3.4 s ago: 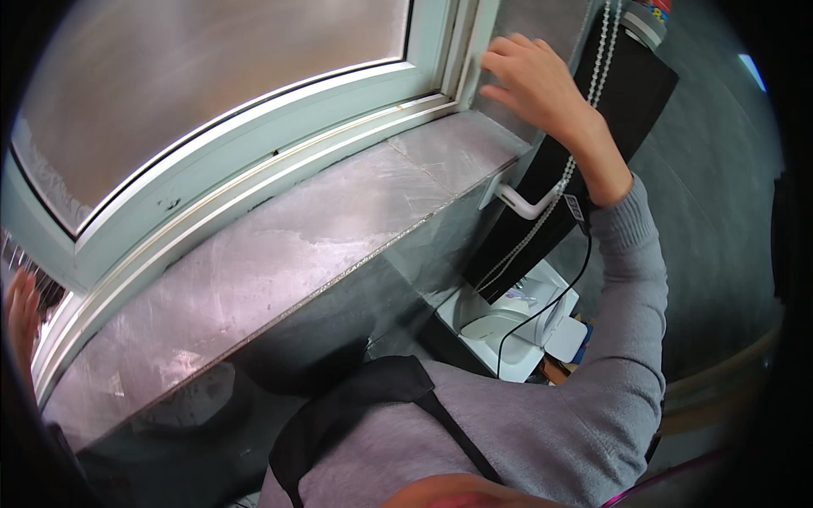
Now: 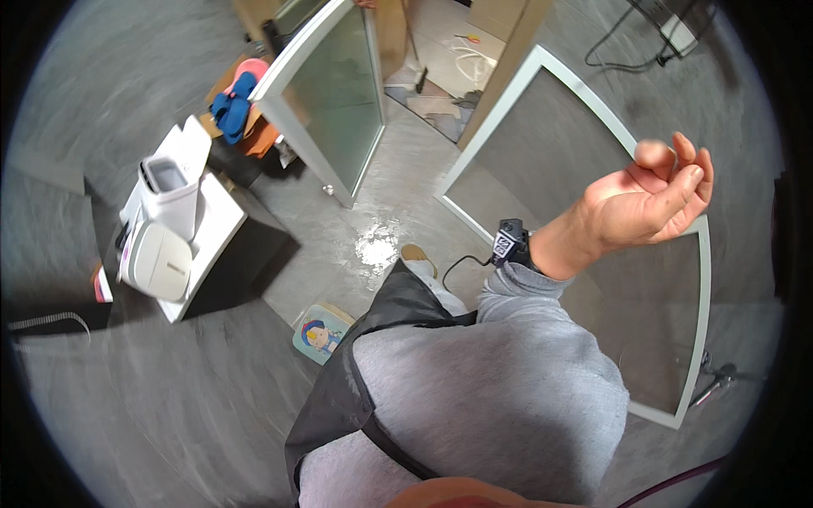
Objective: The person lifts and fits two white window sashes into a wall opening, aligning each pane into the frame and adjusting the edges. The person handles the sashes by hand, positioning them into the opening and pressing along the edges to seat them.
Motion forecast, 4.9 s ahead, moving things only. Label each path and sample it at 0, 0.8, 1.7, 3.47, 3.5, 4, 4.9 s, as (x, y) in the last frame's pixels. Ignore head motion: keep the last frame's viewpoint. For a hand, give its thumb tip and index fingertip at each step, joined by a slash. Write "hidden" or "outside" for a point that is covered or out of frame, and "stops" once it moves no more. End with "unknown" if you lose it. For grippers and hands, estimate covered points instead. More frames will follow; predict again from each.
white-framed frosted glass window sash: (330, 99) (330, 99) (328, 97) (325, 89) (325, 91) (334, 93) (340, 129)
right hand: (700, 172)/(697, 149) (496, 16)/(495, 12) outside (297, 24)/(293, 16) (307, 22)/(301, 13) (340, 25)/(323, 22) (354, 70)/(344, 79)

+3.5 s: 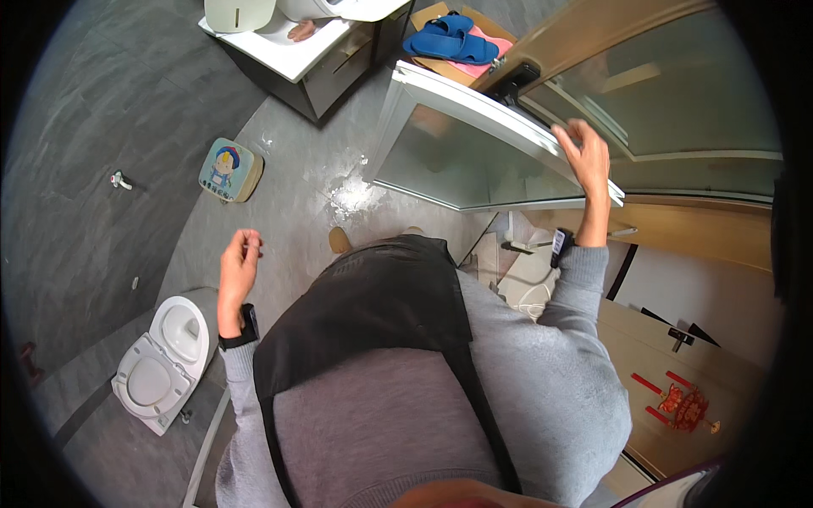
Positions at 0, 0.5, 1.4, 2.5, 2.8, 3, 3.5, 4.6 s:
white-framed frosted glass window sash: (460, 152) (470, 161) (423, 171) (291, 215) (278, 225) (281, 225) (283, 196) (320, 223)
left hand: (256, 238)/(259, 238) (377, 278)/(369, 271) (408, 300)/(399, 289) (305, 316)/(274, 310) (271, 335)/(251, 327) (256, 339)/(235, 327) (246, 347)/(227, 338) (254, 354)/(255, 323)
right hand: (551, 125)/(569, 115) (557, 168)/(564, 144) (475, 195)/(469, 180) (241, 199)/(249, 206) (225, 234)/(236, 243) (226, 245)/(235, 249) (233, 262)/(246, 276) (327, 126)/(320, 120)

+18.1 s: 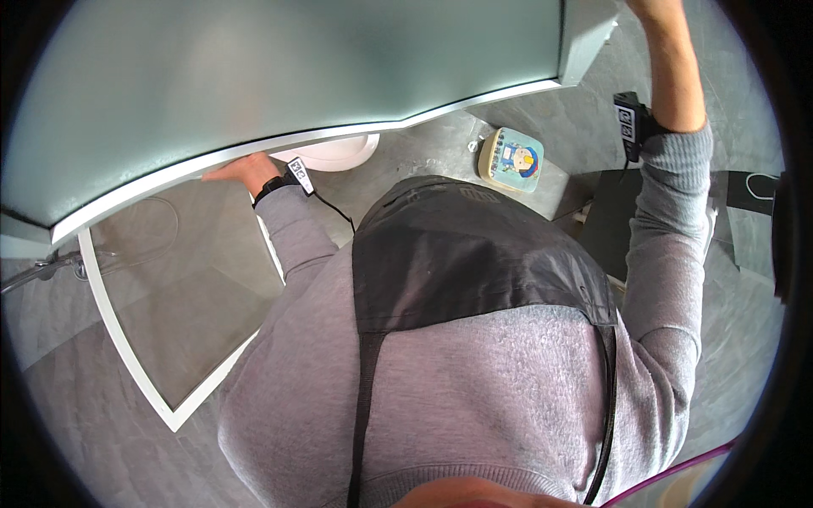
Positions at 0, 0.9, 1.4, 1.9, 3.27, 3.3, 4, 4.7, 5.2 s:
white-framed frosted glass window sash: (273, 76) (244, 45) (242, 46) (245, 43) (241, 51) (241, 50) outside (240, 47) (288, 52)
left hand: (198, 179)/(205, 134) (204, 185)/(208, 155) (207, 187)/(210, 159) (210, 174)/(214, 151) (217, 171)/(223, 153) (217, 171)/(223, 153) unknown
right hand: outside outside outside outside outside outside outside outside (485, 8)/outside

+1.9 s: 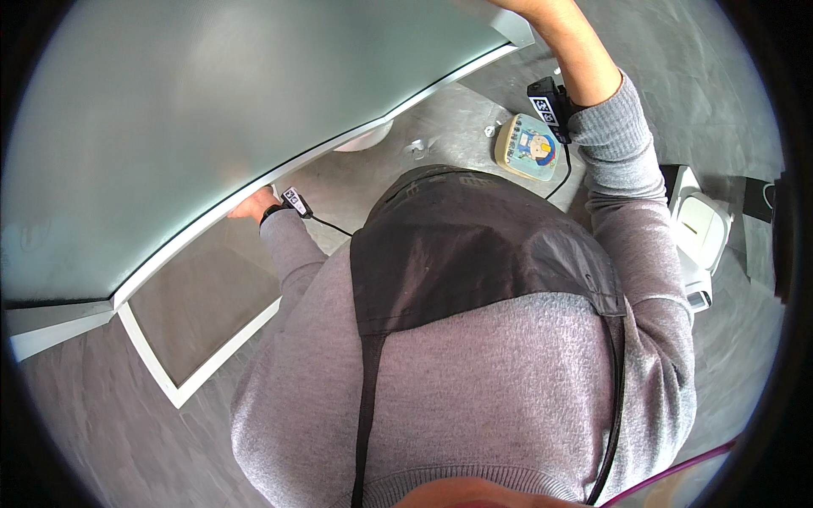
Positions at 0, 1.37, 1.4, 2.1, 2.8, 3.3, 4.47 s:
white-framed frosted glass window sash: (222, 95) (221, 99) (221, 98) (224, 101) (220, 95) (256, 116) (267, 99)
right hand: outside outside outside outside (365, 7)/outside (438, 56)/(485, 4) (441, 41)/(481, 9)

